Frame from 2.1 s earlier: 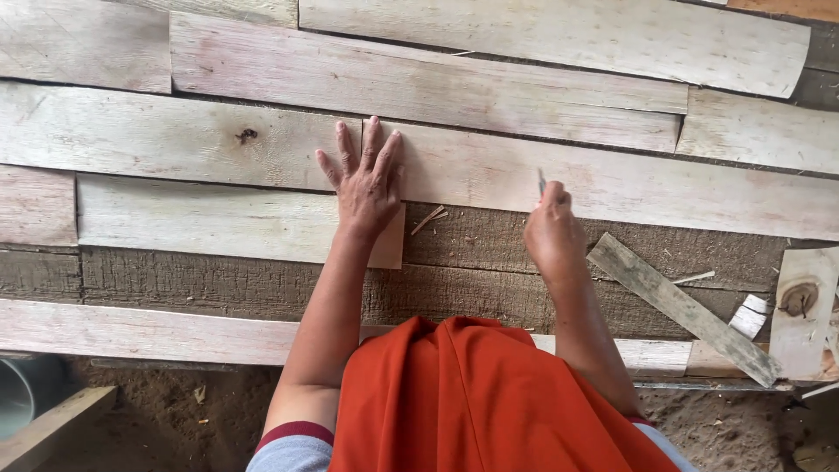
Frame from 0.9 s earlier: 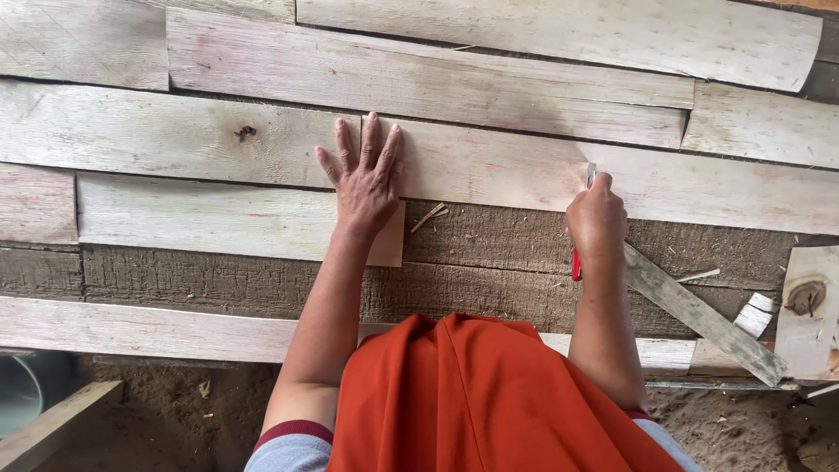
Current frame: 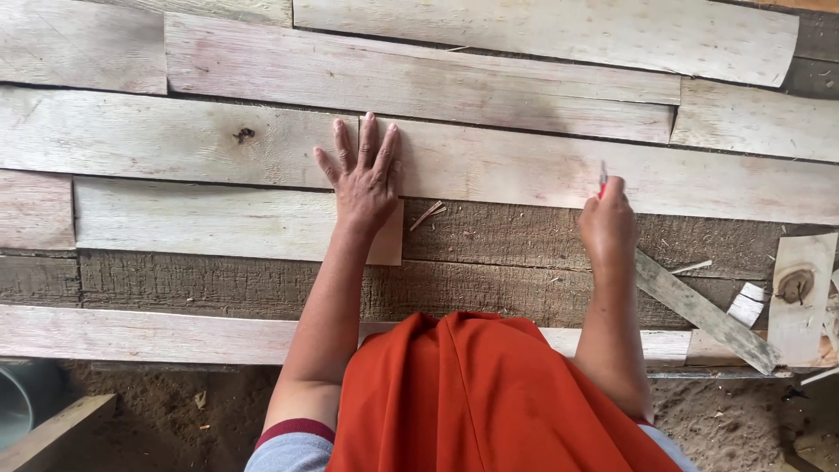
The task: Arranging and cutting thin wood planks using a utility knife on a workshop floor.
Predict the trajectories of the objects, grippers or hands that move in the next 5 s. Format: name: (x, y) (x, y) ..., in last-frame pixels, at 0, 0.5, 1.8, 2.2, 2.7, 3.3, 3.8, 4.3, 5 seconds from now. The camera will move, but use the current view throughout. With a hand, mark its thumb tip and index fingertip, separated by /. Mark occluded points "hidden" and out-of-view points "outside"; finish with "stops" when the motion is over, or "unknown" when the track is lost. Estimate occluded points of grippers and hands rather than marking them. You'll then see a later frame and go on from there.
red utility knife: (602, 187) (601, 234) (572, 237) (559, 213) (533, 185) (481, 204) (452, 209) (464, 214) (554, 208)
left hand: (396, 165)/(395, 126) (392, 164)/(399, 121) (499, 203)/(502, 154) (502, 203)/(505, 151) (488, 196)/(498, 152) (377, 194)/(369, 153) (379, 227)/(373, 187) (373, 230)/(365, 186) (431, 203)/(400, 171)
right hand: (602, 199)/(604, 188) (608, 207)/(622, 204) (585, 213)/(593, 205) (540, 202)/(555, 184) (513, 192)/(530, 156) (472, 209)/(475, 183) (428, 196)/(430, 192) (451, 211)/(446, 200) (543, 198)/(549, 181)

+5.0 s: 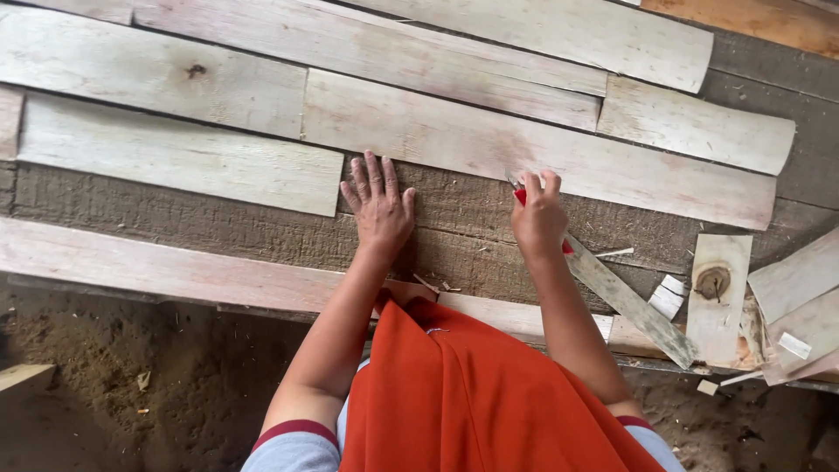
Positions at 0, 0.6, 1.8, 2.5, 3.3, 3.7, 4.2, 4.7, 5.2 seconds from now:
red utility knife: (530, 205) (551, 227) (583, 286) (649, 294) (660, 294) (696, 318) (694, 301) (726, 339) (678, 304)
weathered grey wooden slat: (621, 296) (621, 296) (616, 302) (626, 286) (659, 295) (697, 303) (699, 289) (752, 291) (706, 267)
short veneer piece with a dark knot: (717, 298) (717, 298) (717, 298) (717, 298) (688, 293) (730, 302) (728, 283) (783, 300) (742, 276)
left hand: (413, 192)/(385, 159) (488, 213)/(481, 172) (530, 214)/(521, 182) (590, 252)/(587, 248) (632, 271)/(623, 259) (656, 274)/(645, 250) (675, 273)/(652, 231) (698, 278)/(689, 251) (702, 272)/(680, 243)
right hand: (519, 194)/(526, 178) (543, 230)/(545, 218) (559, 284)/(582, 265) (638, 288)/(646, 280) (640, 305)/(647, 297) (676, 302)/(680, 302) (672, 296)/(676, 287) (717, 317)/(723, 327) (675, 282)/(683, 286)

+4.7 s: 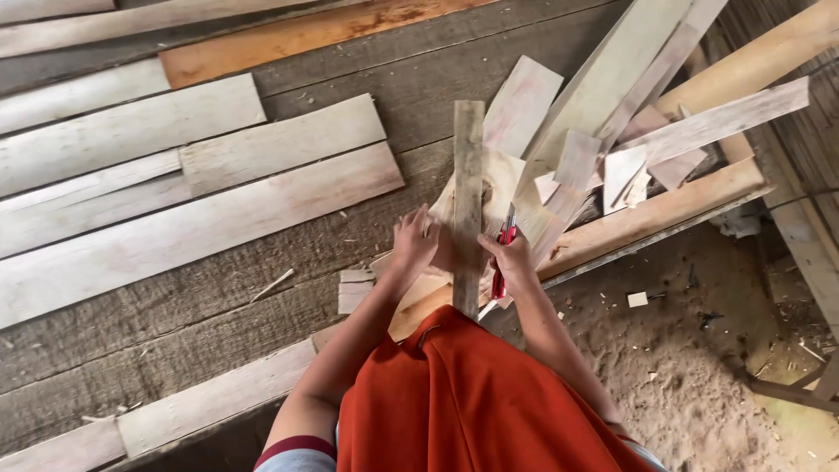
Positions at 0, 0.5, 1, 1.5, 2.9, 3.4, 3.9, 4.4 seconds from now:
red utility knife: (503, 250) (474, 243) (477, 243) (555, 211) (566, 182) (564, 158) (518, 148) (478, 180)
weathered grey wooden slat: (467, 207) (441, 211) (439, 196) (519, 158) (582, 166) stops
short veneer piece with a dark knot: (482, 201) (465, 199) (472, 195) (536, 161) (608, 156) stops
medium pink-stained veneer plank: (515, 118) (515, 118) (509, 97) (609, 77) (657, 103) stops
long wide cream veneer strip: (603, 89) (603, 89) (603, 89) hidden (575, 98) (561, 83) (490, 99) (491, 123)
small white ridged veneer scrap: (355, 291) (355, 291) (355, 291) (355, 291) (355, 291) (355, 291) (340, 268) (351, 267)
left hand: (441, 223)/(428, 206) (440, 216)/(415, 206) (444, 212)/(423, 200) (464, 188)/(462, 178) (464, 189)/(472, 169) (418, 221)/(422, 196) (330, 271)/(320, 262) (360, 277)/(334, 272)
right hand: (481, 240)/(497, 243) (449, 232)/(464, 229) (440, 236)/(459, 230) (528, 193)/(538, 203) (535, 177)/(539, 166) (540, 136)/(542, 142) (506, 117)/(517, 134) (475, 146)/(485, 158)

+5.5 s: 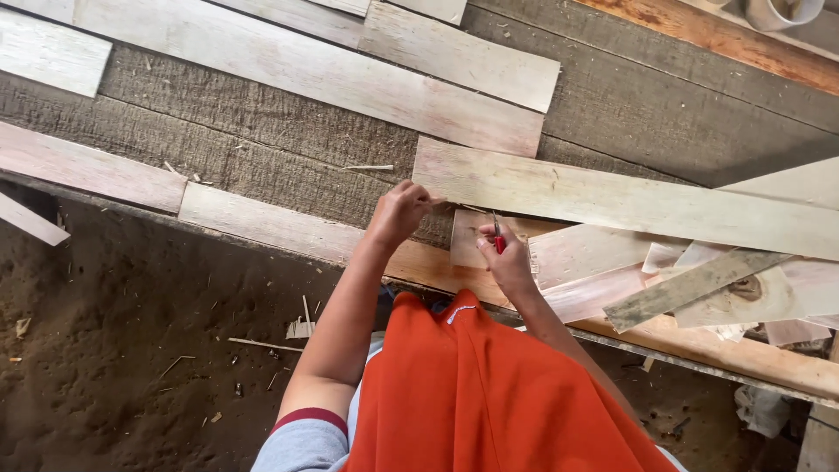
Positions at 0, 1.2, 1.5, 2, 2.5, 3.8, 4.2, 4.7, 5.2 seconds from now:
red utility knife: (498, 240) (390, 224) (386, 213) stops
weathered grey wooden slat: (695, 286) (695, 286) (695, 286) (695, 286) (695, 286) (695, 286) (695, 286) (695, 286) (682, 259)
small white ridged veneer scrap: (434, 201) (448, 191) (452, 189) (462, 230) (455, 229) (530, 259) (532, 241) (649, 267) (684, 288)
left hand: (430, 208)/(427, 202) (387, 168)/(389, 166) (450, 199)/(449, 196) (449, 227)/(445, 210) (441, 216)/(445, 210) (487, 259)/(479, 224) (524, 223)/(523, 203) (586, 277)/(587, 252) (589, 291)/(593, 257)
right hand: (480, 242)/(482, 230) (409, 223)/(411, 196) (461, 185)/(454, 185) (482, 235)/(475, 216) (476, 232)/(478, 226) (540, 262)/(541, 243) (523, 238)/(527, 224) (642, 264)/(644, 261) (686, 288)/(685, 289)

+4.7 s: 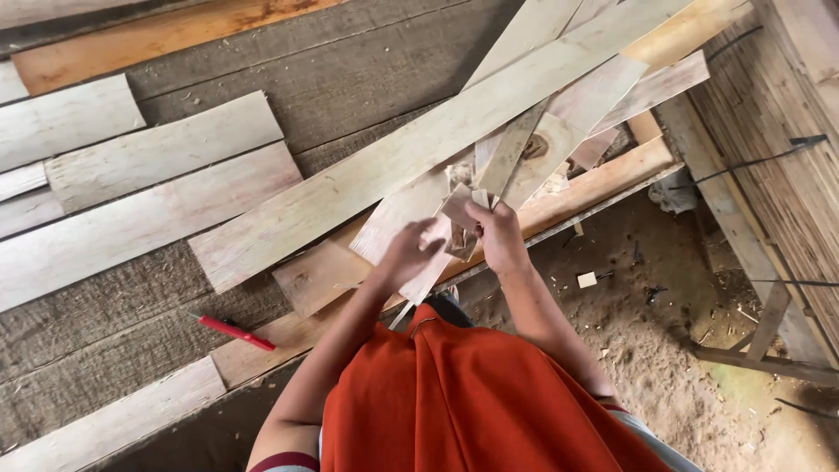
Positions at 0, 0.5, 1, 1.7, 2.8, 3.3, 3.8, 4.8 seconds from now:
weathered grey wooden slat: (510, 155) (503, 169) (466, 160) (367, 144) stops
short veneer piece with a dark knot: (537, 155) (537, 155) (537, 155) (458, 198) (443, 201) (460, 201) (465, 195) (447, 215)
medium pink-stained veneer plank: (590, 100) (590, 100) (590, 100) (494, 81) (483, 113) stops
small white ridged veneer scrap: (463, 206) (526, 185) (531, 185) (483, 230) hidden hidden hidden hidden
white angular veneer offcut with slivers: hidden hidden hidden (555, 167) (555, 167) (534, 175) (523, 178) (441, 196)
left hand: (445, 242)/(436, 220) (468, 244)/(455, 214) (407, 260)/(400, 224) (443, 197)/(431, 173) (427, 192)/(430, 182) (456, 202)/(443, 195) (459, 192)/(447, 189) (438, 211)/(428, 210)
right hand: (463, 204)/(467, 199) (534, 181)/(538, 181) (537, 181)/(538, 187) (477, 227)/(480, 217) (439, 222)/(441, 179) (524, 178)/(543, 161) (532, 179)/(538, 180) (461, 163)/(461, 150)

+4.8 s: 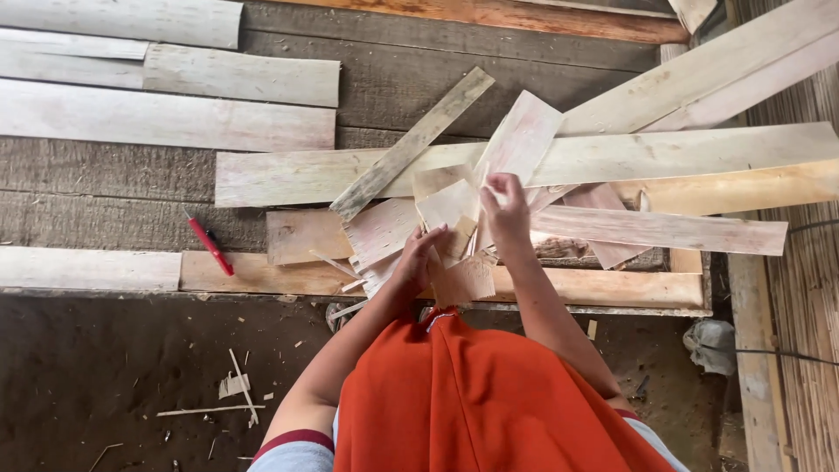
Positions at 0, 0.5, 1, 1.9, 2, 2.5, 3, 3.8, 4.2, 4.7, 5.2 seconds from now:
short veneer piece with a dark knot: (451, 233) (370, 198) (338, 166) (323, 181) (320, 180) (384, 214) (405, 220) (419, 225) (410, 221) (411, 220) (419, 224)
medium pink-stained veneer plank: (516, 151) (488, 191) (463, 140) stops
white angular veneer offcut with slivers: (448, 210) (361, 173) (319, 142) (299, 155) (297, 153) (375, 191) (399, 194) (402, 197) (391, 193) (394, 191) (401, 194)
small rectangular pale veneer offcut: hidden hidden (494, 196) (494, 196) (494, 196) (494, 196) (497, 203) (428, 204) (417, 203) (418, 201) (427, 205)
long narrow pink veneer strip: (734, 98) (734, 98) (734, 98) (734, 98) (734, 98) (734, 98) (734, 98) (734, 98) (539, 207) (544, 202) (602, 193)
left hand: (444, 226)/(438, 223) (356, 193)/(353, 188) (327, 159)/(327, 158) (307, 170)/(310, 167) (307, 170)/(308, 165) (369, 204)/(372, 202) (396, 213)/(391, 208) (421, 220)/(410, 214) (408, 214)/(397, 213) (409, 213)/(398, 210) (420, 216)/(408, 210)
right hand: (481, 190)/(488, 180) (474, 238)/(485, 239) (429, 213)/(430, 207) (355, 280)/(357, 280) (363, 287)/(356, 285) (405, 210)/(408, 197) (483, 217)/(508, 219) (477, 235)/(482, 239) (503, 235)/(506, 239) (508, 233)/(507, 221) (540, 230)/(550, 237)

